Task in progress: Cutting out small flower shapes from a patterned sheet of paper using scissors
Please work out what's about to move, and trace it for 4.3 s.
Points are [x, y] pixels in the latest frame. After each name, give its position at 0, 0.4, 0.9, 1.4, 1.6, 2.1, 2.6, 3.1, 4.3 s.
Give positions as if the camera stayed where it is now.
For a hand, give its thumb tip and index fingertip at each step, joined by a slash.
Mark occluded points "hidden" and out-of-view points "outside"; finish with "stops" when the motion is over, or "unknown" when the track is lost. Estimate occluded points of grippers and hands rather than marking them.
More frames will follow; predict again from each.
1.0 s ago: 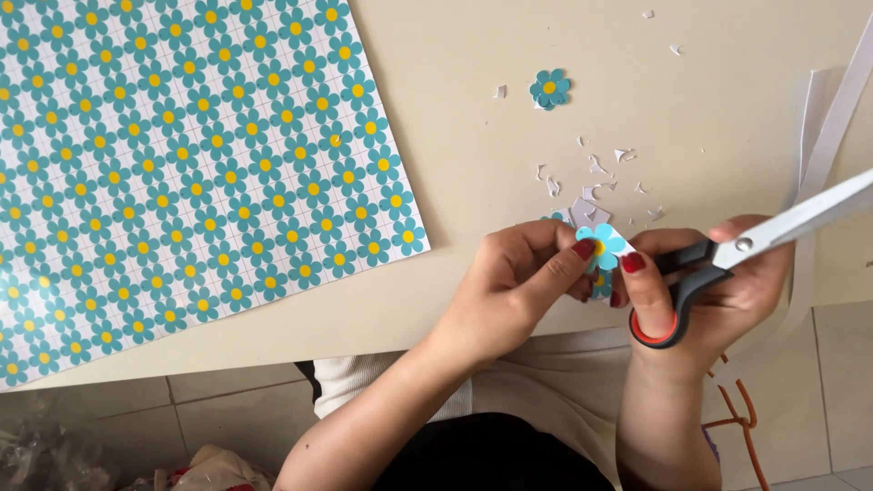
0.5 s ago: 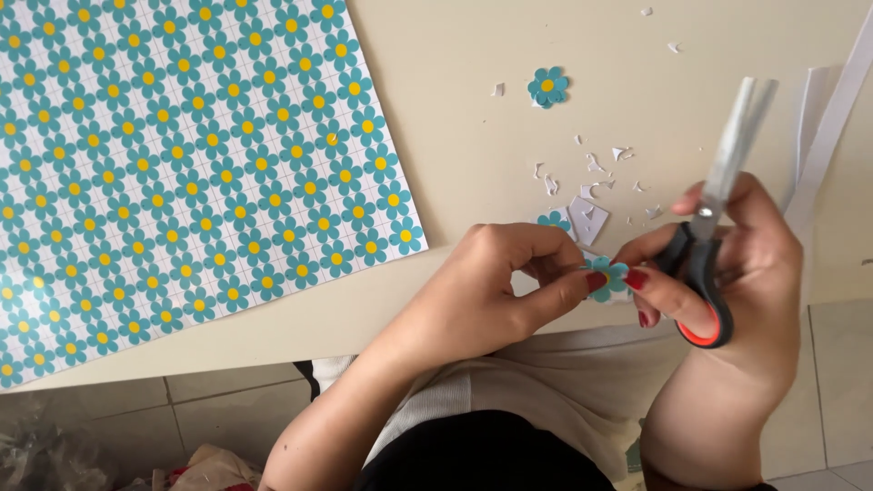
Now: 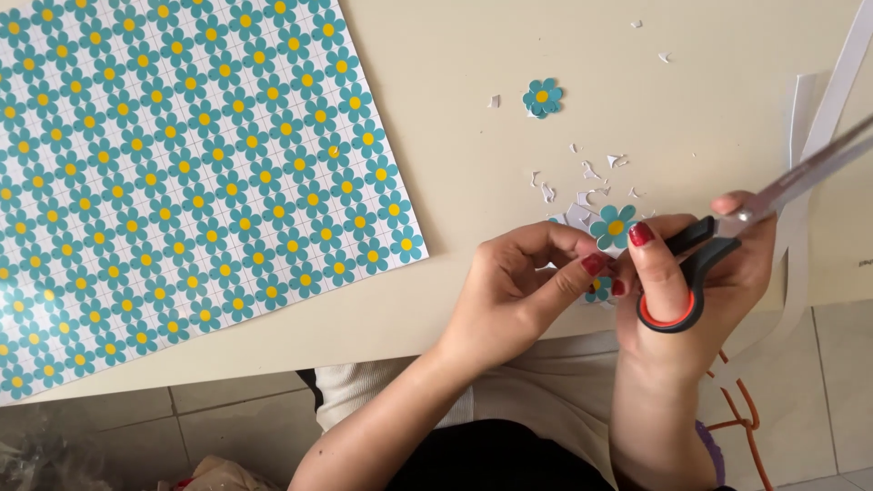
black and red scissors: [739, 220] [713, 250] [618, 311] [618, 299] [619, 298] [618, 290] stops
blue paper flower cutout: [615, 228] [596, 228] [608, 233] [616, 246] [619, 245] [619, 236] [621, 232] [620, 234] [613, 235]
left hand: [593, 262]/[597, 262] [573, 254]/[578, 263] [582, 259]/[584, 270] [596, 272]/[585, 292] [600, 273]/[588, 295] [604, 266]/[588, 285] [596, 258]/[588, 279] [601, 260]/[595, 283] [595, 264]/[586, 286]
right hand: [644, 232]/[714, 213] [657, 292]/[668, 240] [619, 407]/[595, 331] [629, 407]/[594, 325] [630, 398]/[592, 323] [618, 386]/[597, 319] [628, 383]/[597, 323] [628, 384]/[600, 326] [614, 382]/[603, 333]

